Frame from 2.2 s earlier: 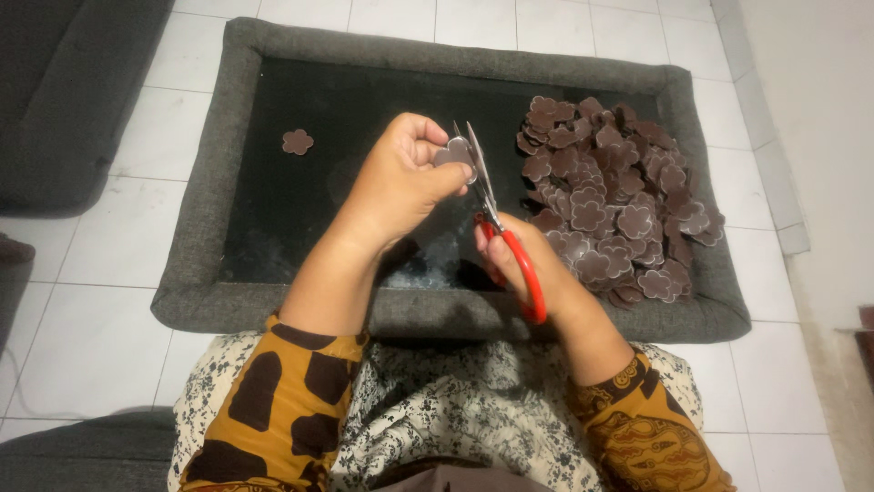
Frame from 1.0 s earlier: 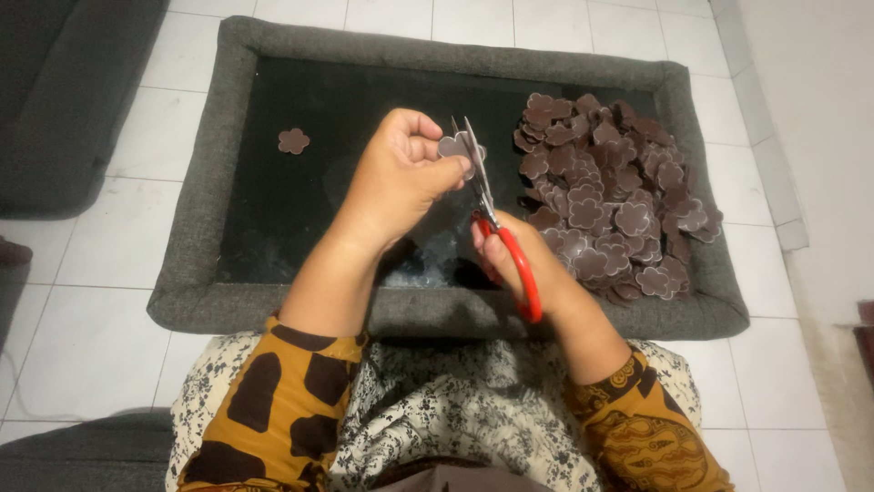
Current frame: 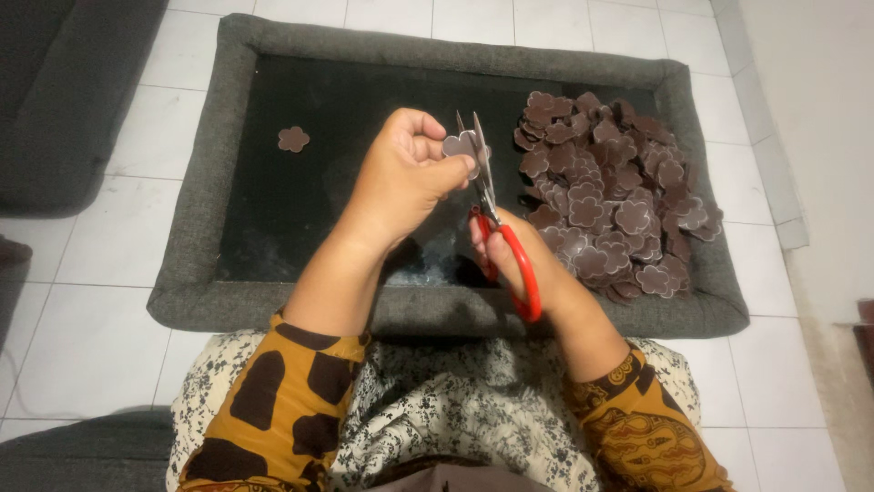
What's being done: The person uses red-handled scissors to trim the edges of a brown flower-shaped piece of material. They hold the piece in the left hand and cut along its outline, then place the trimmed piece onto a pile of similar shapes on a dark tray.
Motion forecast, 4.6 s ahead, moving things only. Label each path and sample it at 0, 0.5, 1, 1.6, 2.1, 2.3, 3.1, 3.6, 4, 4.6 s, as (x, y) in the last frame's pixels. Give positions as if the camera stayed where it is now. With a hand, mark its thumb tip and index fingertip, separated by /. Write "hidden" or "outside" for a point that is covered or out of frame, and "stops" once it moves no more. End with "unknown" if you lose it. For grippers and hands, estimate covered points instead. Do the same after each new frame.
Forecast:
brown flower-shaped piece: (464, 153) (465, 154) (467, 157) (471, 160) (474, 163) (474, 166) (481, 168) (479, 169) (473, 168) (467, 167)
left hand: (466, 158)/(445, 133) (472, 161)/(459, 143) (473, 161)/(469, 151) (477, 164)/(475, 158) (479, 160)/(477, 158) (477, 164)/(475, 162) (489, 165)/(480, 167) (485, 165)/(475, 165) (476, 163)/(470, 163) (470, 159)/(467, 158)
right hand: (493, 240)/(480, 247) (492, 240)/(476, 242) (498, 238)/(478, 241) (499, 239)/(473, 236) (499, 237)/(476, 237) (500, 234)/(475, 236) (494, 217)/(477, 229) (494, 221)/(483, 233) stops

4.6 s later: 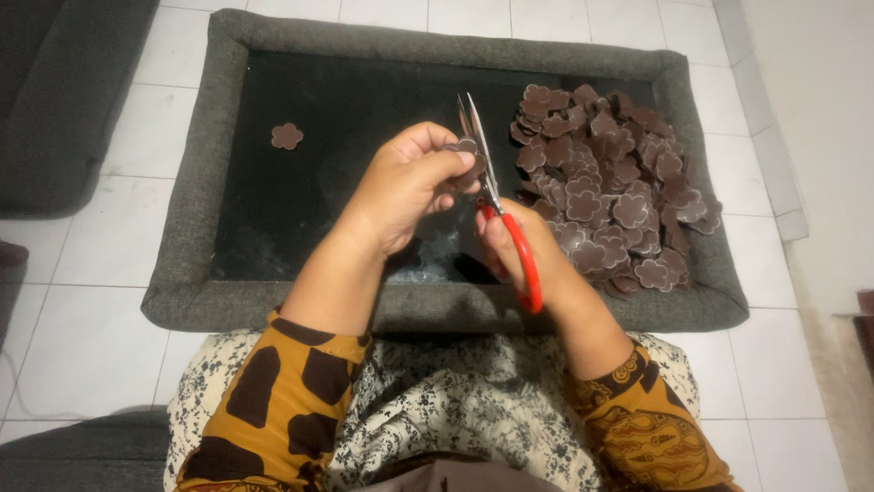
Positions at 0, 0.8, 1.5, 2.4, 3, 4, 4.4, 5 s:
brown flower-shaped piece: (463, 163) (456, 162) (454, 160) (454, 157) (451, 156) (441, 151) stops

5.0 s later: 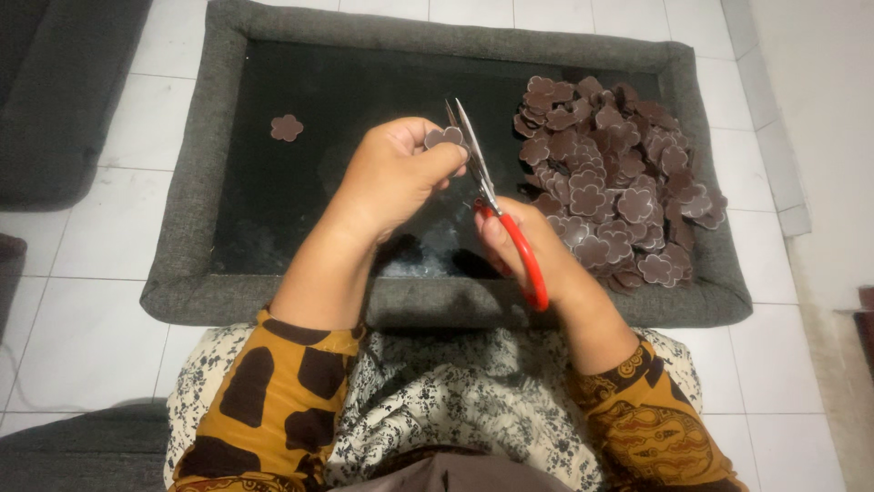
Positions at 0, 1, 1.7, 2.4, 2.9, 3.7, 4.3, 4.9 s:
brown flower-shaped piece: (445, 145) (453, 126) (460, 128) (461, 130) (457, 128) (457, 132) (468, 138) (467, 135)
right hand: (486, 221)/(487, 239) (487, 217)/(482, 234) (491, 214)/(477, 230) (489, 215)/(478, 228) (487, 216)/(477, 229) (487, 219)/(475, 231) (491, 221)/(466, 217) (501, 225)/(475, 227)

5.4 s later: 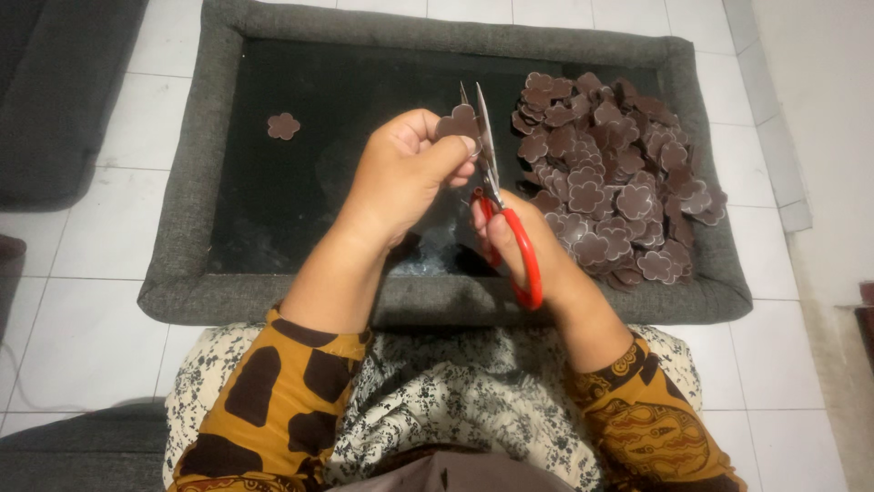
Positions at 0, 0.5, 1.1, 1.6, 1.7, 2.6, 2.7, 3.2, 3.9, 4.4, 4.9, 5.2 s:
brown flower-shaped piece: (459, 130) (457, 130) (460, 128) (460, 130) (460, 130) (471, 135) (471, 136) (474, 141) (477, 151) stops
left hand: (467, 139)/(464, 144) (462, 140)/(462, 143) (461, 138)/(461, 141) (463, 142)/(461, 143) (463, 141)/(461, 142) (480, 148)/(476, 145) (481, 148)/(478, 145) (483, 147)/(480, 146) (481, 157)/(477, 157) stops

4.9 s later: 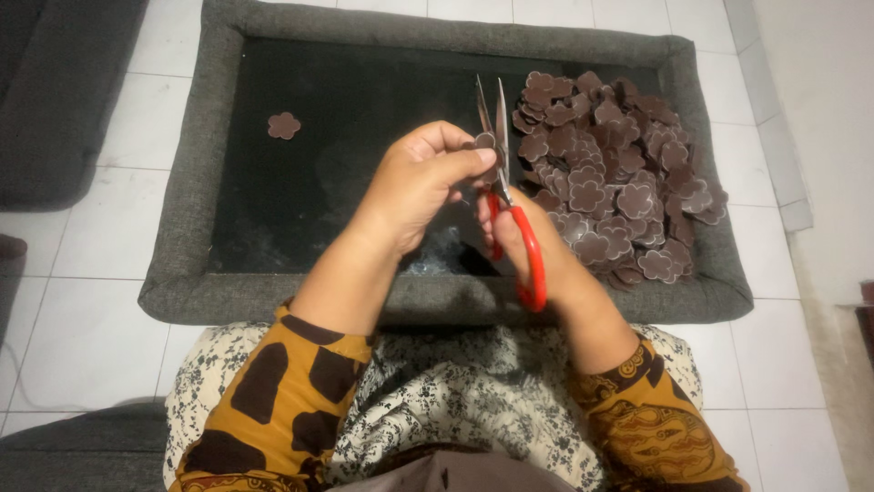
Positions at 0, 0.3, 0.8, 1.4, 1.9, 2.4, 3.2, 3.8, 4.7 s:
brown flower-shaped piece: (481, 157) (480, 155) (472, 154) (469, 156) (461, 157) (461, 155) (463, 153) (455, 152) (449, 148)
left hand: (486, 157)/(479, 156) (486, 152)/(475, 155) (475, 149)/(471, 149) (473, 143)/(470, 145) (465, 142)/(465, 147) (464, 140)/(466, 148) (471, 139)/(471, 146) (463, 142)/(465, 146) (462, 144)/(463, 146)

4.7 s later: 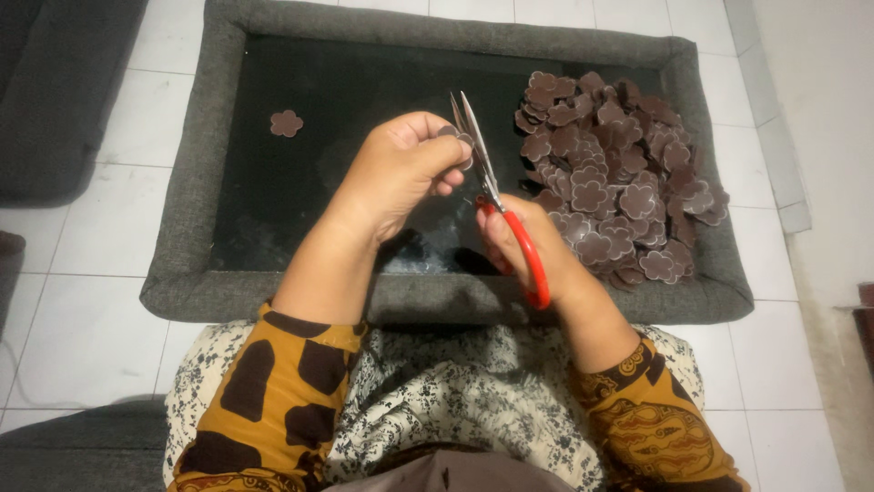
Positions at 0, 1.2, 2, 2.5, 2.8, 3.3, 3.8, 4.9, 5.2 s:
red-handled scissors: (496, 201) (493, 201) (501, 192) (509, 189) (509, 188) (515, 192) (505, 204) (574, 174) (589, 169)
brown flower-shaped piece: (452, 148) (447, 146) (445, 143) (453, 131) (454, 128) (436, 129) (463, 139) (486, 210) (493, 211)
left hand: (465, 143)/(465, 145) (463, 146)/(460, 144) (433, 139)/(464, 132) (454, 136)/(469, 123) (421, 117)/(458, 114) (423, 124)/(437, 119) (439, 130)/(457, 139) (486, 208)/(499, 173) (487, 208)/(493, 187)
right hand: (492, 217)/(486, 235) (489, 217)/(484, 232) (499, 208)/(486, 226) (509, 204)/(488, 219) (510, 201)/(489, 220) (510, 203)/(494, 219) (503, 226)/(488, 231) (499, 204)/(518, 190) (510, 202)/(527, 188)

